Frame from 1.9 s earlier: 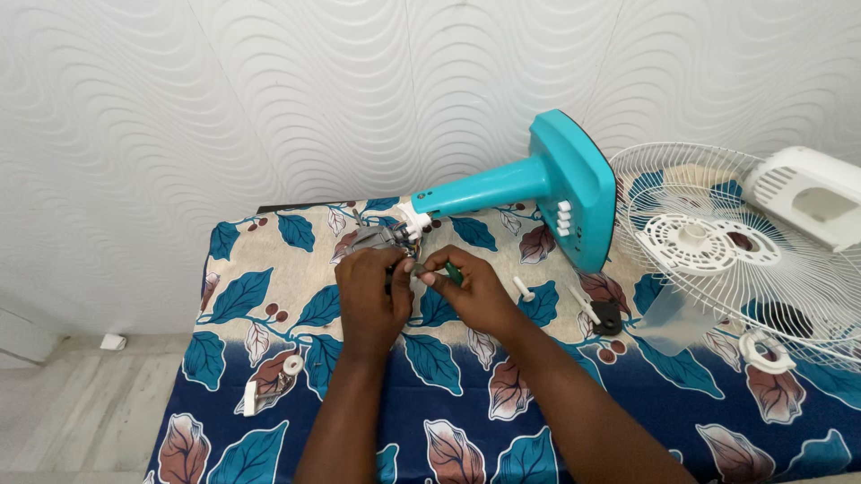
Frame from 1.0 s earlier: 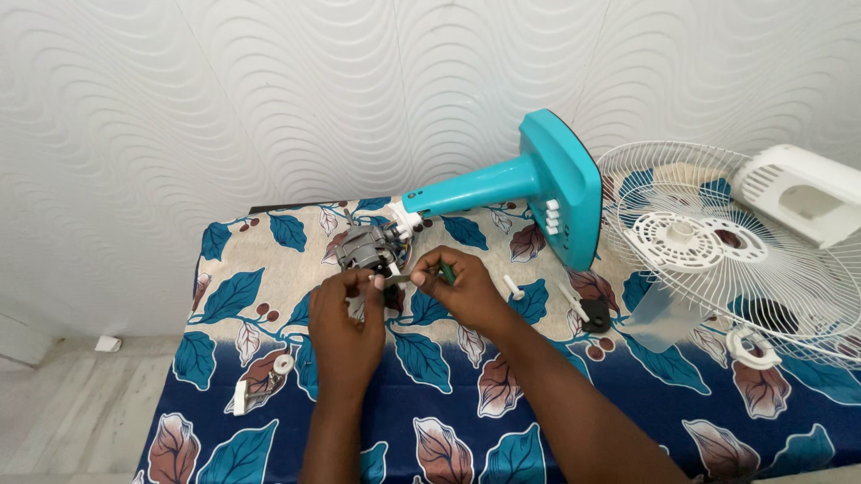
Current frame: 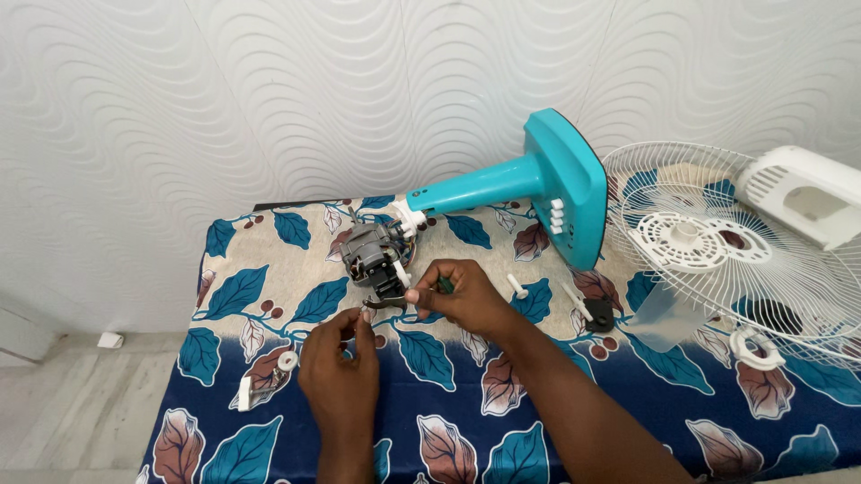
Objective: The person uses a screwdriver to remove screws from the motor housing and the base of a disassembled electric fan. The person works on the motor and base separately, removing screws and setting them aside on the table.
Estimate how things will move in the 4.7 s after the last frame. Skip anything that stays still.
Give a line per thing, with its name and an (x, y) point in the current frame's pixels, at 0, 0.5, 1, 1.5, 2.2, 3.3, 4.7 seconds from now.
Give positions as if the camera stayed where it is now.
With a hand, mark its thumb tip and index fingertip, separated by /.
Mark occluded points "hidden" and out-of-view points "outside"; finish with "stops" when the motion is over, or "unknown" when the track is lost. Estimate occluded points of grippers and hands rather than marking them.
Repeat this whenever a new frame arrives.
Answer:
curved metal link arm: (387, 302) (386, 303) (385, 304) (391, 310) (477, 272) (564, 317) (557, 316)
left hand: (366, 319)/(357, 316) (285, 367)/(272, 380) (310, 359)/(291, 354) (366, 315)/(365, 316) (433, 276)/(431, 276) (548, 279)/(539, 278) (358, 236)/(358, 238)
right hand: (408, 295)/(419, 297) (406, 296)/(417, 297) (407, 297)/(415, 297) (413, 290)/(419, 292) (424, 302)/(430, 298) (432, 285)/(444, 279) (407, 277)/(417, 282)

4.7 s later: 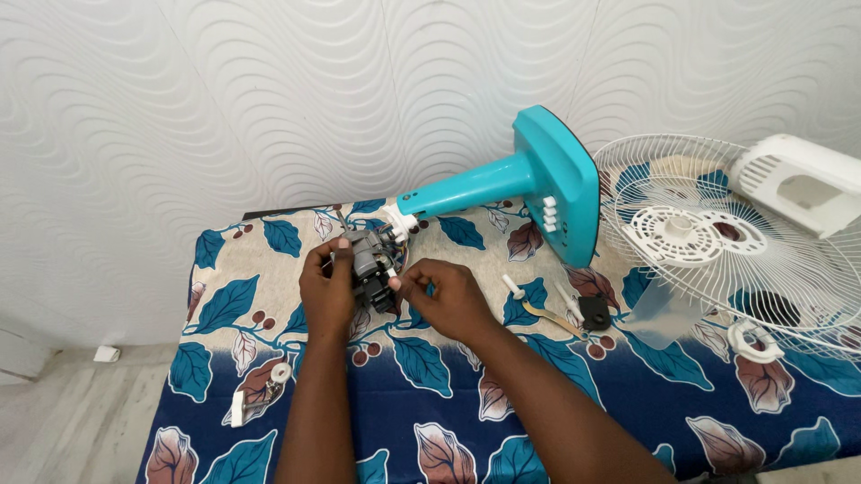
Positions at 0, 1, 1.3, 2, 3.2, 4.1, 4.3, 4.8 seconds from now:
green screwdriver: hidden (442, 261) (429, 288) (417, 302) (413, 304) (386, 299) stops
right hand: (395, 285)/(407, 289) (433, 261)/(421, 278) (434, 255)/(424, 275) (401, 304)/(412, 297) (401, 307)/(416, 297) (388, 311)/(414, 327) stops

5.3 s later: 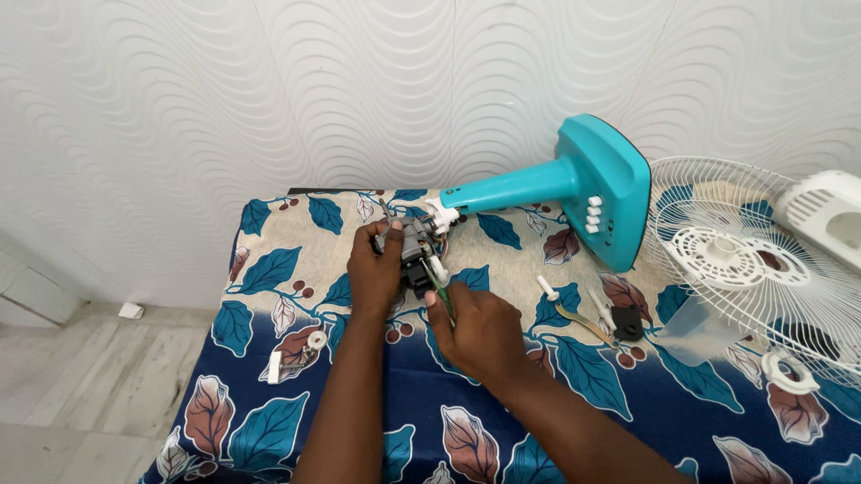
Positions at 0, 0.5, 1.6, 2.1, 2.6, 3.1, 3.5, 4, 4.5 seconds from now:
green screwdriver: (440, 290) (446, 288) (432, 269) (419, 274) (414, 275) (413, 274) (417, 274) (443, 262) (485, 246)
right hand: (431, 298)/(452, 311) (454, 273)/(444, 295) (433, 282)/(456, 294) (426, 282)/(436, 317) (413, 281)/(423, 304) (430, 300)/(441, 304) (420, 288)/(441, 297) (414, 301)/(443, 274) (436, 267)/(467, 253)

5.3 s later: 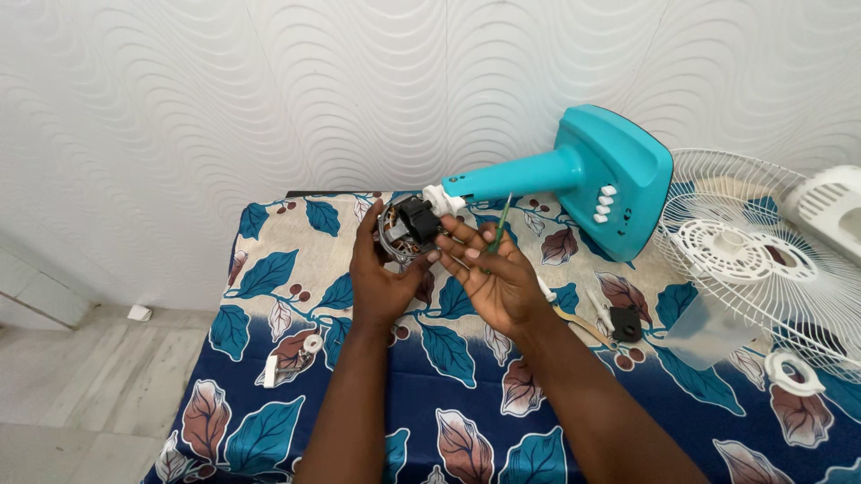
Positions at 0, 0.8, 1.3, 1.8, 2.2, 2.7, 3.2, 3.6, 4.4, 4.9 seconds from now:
green screwdriver: (499, 233) (467, 236) (469, 257) (461, 259) (460, 264) (460, 269) stops
left hand: (439, 254)/(381, 200) (426, 251)/(374, 198) (418, 257)/(377, 197) (422, 252)/(378, 197) (425, 254)/(383, 199) (421, 262)/(389, 203) (432, 267)/(399, 203) (420, 269)/(397, 205) stops
right hand: (470, 255)/(487, 236) (471, 251)/(468, 254) (461, 263)/(467, 250) (453, 262)/(459, 249) (449, 266)/(454, 254) (442, 265)/(457, 261) (441, 266)/(456, 268) (446, 275)/(452, 260) (443, 279)/(434, 261) (445, 270)/(449, 262)

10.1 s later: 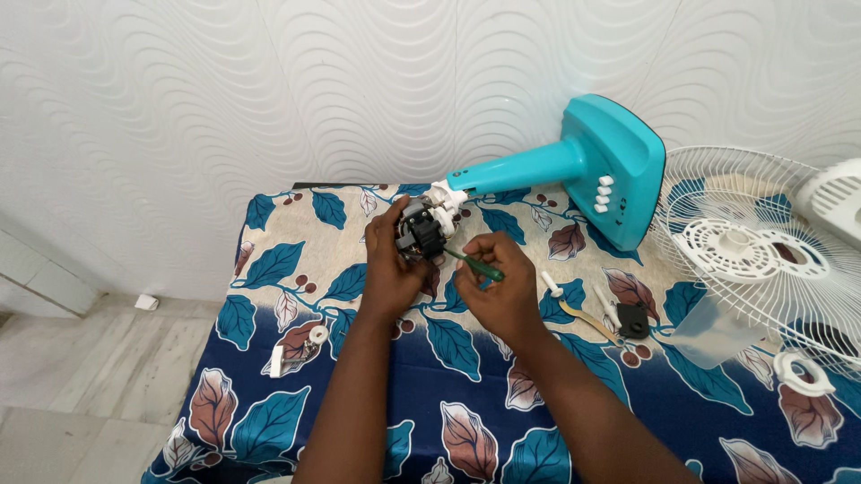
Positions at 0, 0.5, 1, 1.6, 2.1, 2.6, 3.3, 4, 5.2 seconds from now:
green screwdriver: (474, 263) (475, 273) (480, 266) (471, 266) (501, 261) (483, 265) stops
right hand: (456, 267)/(467, 251) (461, 278)/(458, 271) (458, 256)/(467, 249) (455, 261)/(451, 248) (478, 242)/(474, 252) (467, 267)/(473, 255) (461, 260)/(469, 253) (448, 262)/(462, 258) (466, 261)/(471, 255)

